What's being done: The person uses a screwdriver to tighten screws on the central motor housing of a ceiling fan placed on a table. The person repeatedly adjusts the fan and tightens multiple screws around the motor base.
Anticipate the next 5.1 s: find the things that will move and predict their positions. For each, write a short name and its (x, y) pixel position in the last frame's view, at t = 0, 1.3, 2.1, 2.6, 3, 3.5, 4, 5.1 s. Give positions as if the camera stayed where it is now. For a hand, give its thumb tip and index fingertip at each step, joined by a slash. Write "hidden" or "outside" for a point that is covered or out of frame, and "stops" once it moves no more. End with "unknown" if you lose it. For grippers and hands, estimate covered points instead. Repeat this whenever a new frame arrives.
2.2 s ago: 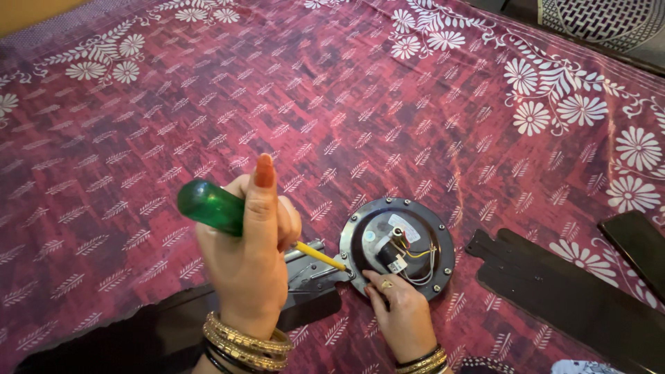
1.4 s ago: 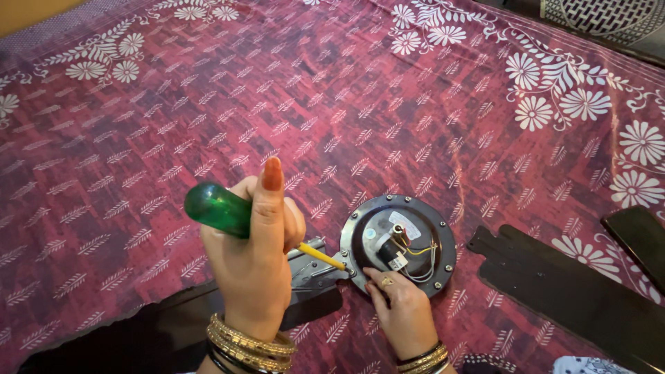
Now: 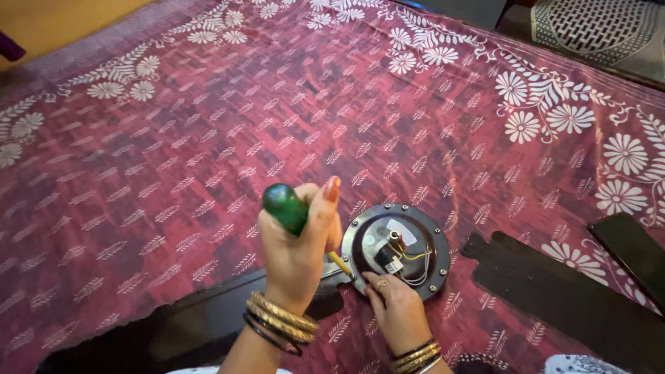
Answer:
green-handled screwdriver with yellow shaft: (308, 229) (467, 321) (503, 276) (476, 237) (469, 237) (449, 226) (430, 208) (471, 231)
left hand: (331, 191)/(327, 229) (462, 355)/(484, 340) (332, 282)/(342, 264) (349, 294)/(342, 237) (340, 280)/(343, 236) (342, 277)/(343, 236) (348, 307)/(341, 238) (334, 227)/(347, 206)
right hand: (367, 288)/(366, 275) (377, 290)/(365, 278) (431, 297)/(389, 271) (410, 281)/(381, 267) (401, 276)/(374, 262) (390, 278)/(369, 260) (382, 262)/(389, 257) (397, 279)/(406, 268)

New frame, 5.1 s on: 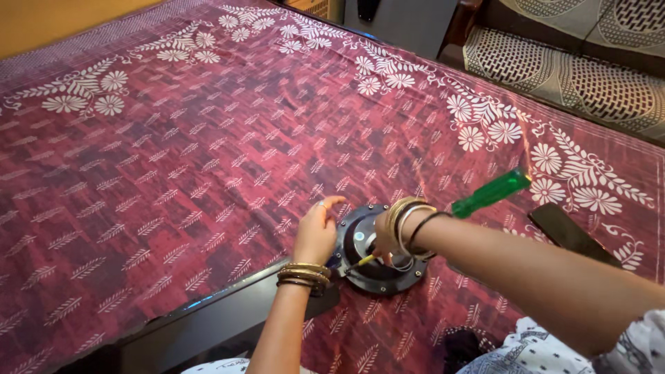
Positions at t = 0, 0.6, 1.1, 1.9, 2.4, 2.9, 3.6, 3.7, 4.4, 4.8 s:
green-handled screwdriver with yellow shaft: (445, 214) (358, 211) (346, 206) (357, 201) (342, 201) (370, 195) (322, 243) (332, 240) (297, 221) (297, 210)
left hand: (330, 218)/(341, 199) (352, 215)/(365, 193) (343, 198)/(356, 193) (356, 189)/(369, 176) (372, 159)/(360, 169) (420, 161)/(407, 193) (311, 196)/(310, 207) (319, 201)/(318, 205) (267, 193)/(276, 204) (285, 195)/(279, 192)
right hand: (387, 260)/(392, 253) (337, 270)/(321, 261) (371, 255)/(364, 236) (348, 262)/(353, 256) (344, 259)/(351, 254) (344, 259)/(347, 252) (379, 271)/(373, 252) (386, 274)/(380, 257) (375, 282)/(367, 271) (374, 283)/(364, 269)

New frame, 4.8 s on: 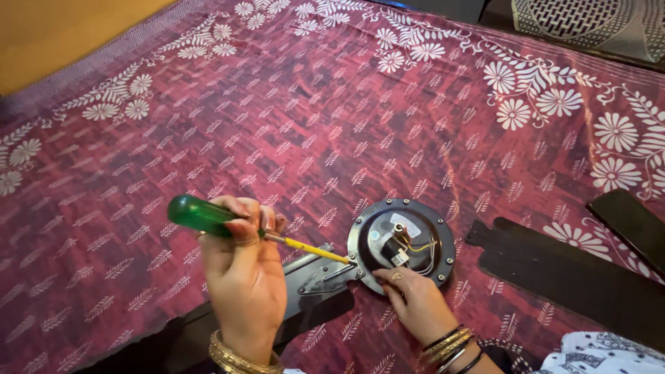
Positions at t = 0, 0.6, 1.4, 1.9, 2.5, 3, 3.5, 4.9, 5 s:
green-handled screwdriver with yellow shaft: (260, 234) (274, 236) (292, 244) (316, 249) (340, 215) (354, 221) (305, 246) (281, 256) (281, 257)
left hand: (242, 218)/(239, 213) (271, 223)/(258, 213) (305, 232)/(295, 225) (331, 239)/(330, 235) (353, 211)/(358, 191) (363, 220)/(370, 202) (290, 234)/(299, 228) (260, 242)/(271, 247) (261, 244)/(273, 247)

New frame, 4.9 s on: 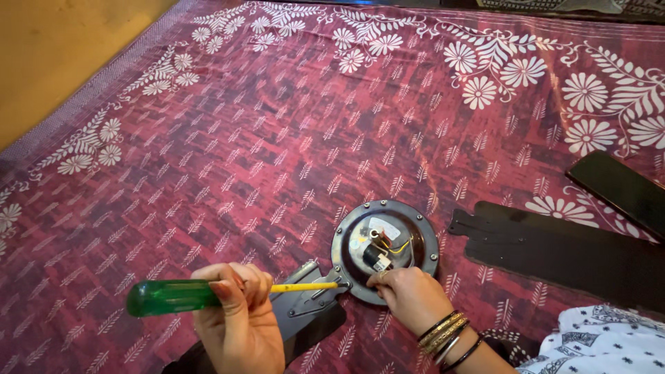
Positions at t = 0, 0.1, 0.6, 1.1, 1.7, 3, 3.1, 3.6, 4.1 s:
green-handled screwdriver with yellow shaft: (244, 292) (245, 292) (250, 295) (264, 287) (271, 279) (268, 287) (275, 286) (317, 261) (313, 249)
left hand: (217, 283)/(235, 283) (219, 285)/(237, 282) (236, 292)/(250, 285) (267, 282)/(271, 278) (278, 282)/(273, 277) (223, 263)/(240, 254) (221, 262)/(253, 276) (296, 215)/(310, 277) (289, 207)/(284, 265)
right hand: (379, 286)/(369, 281) (379, 287)/(369, 281) (379, 287)/(369, 281) (379, 287)/(369, 281) (377, 288)/(368, 282) (326, 292)/(316, 286) (329, 290)/(323, 283) (342, 285)/(338, 279) (340, 279)/(332, 285)

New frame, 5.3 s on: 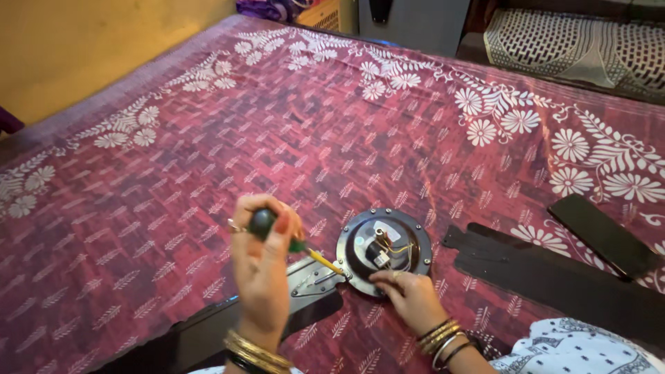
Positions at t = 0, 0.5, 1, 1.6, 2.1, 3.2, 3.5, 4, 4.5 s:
green-handled screwdriver with yellow shaft: (296, 244) (295, 235) (278, 238) (277, 241) (276, 243) (294, 247) (295, 250) (312, 258) (297, 252)
left hand: (288, 217)/(282, 212) (300, 210)/(277, 205) (259, 196)/(256, 205) (243, 204)/(230, 214) (256, 205)/(241, 215) (274, 212)/(253, 221) (279, 215)/(266, 224) (294, 224)/(299, 248) (249, 234)/(273, 231)

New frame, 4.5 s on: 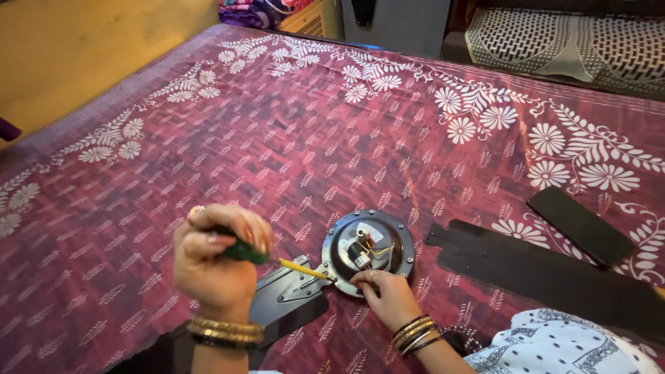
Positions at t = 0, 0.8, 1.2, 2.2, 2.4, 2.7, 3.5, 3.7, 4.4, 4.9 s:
green-handled screwdriver with yellow shaft: (266, 257) (248, 261) (261, 267) (261, 268) (260, 265) (265, 264) (304, 235) (317, 231) (302, 257) (296, 297)
left hand: (216, 241)/(242, 237) (162, 247)/(209, 286) (171, 246)/(214, 287) (167, 246)/(210, 287) (169, 242)/(211, 287) (181, 235)/(218, 281) (269, 195)/(270, 233) (307, 195)/(292, 235) (294, 220)/(302, 259) (342, 311)/(324, 279)
right hand: (364, 284)/(355, 279) (360, 280)/(354, 276) (362, 280)/(354, 276) (363, 280)/(355, 277) (363, 280)/(356, 276) (362, 280)/(355, 276) (360, 280)/(356, 278) (360, 280)/(355, 279) (366, 286)/(359, 282) (314, 308)/(318, 269)

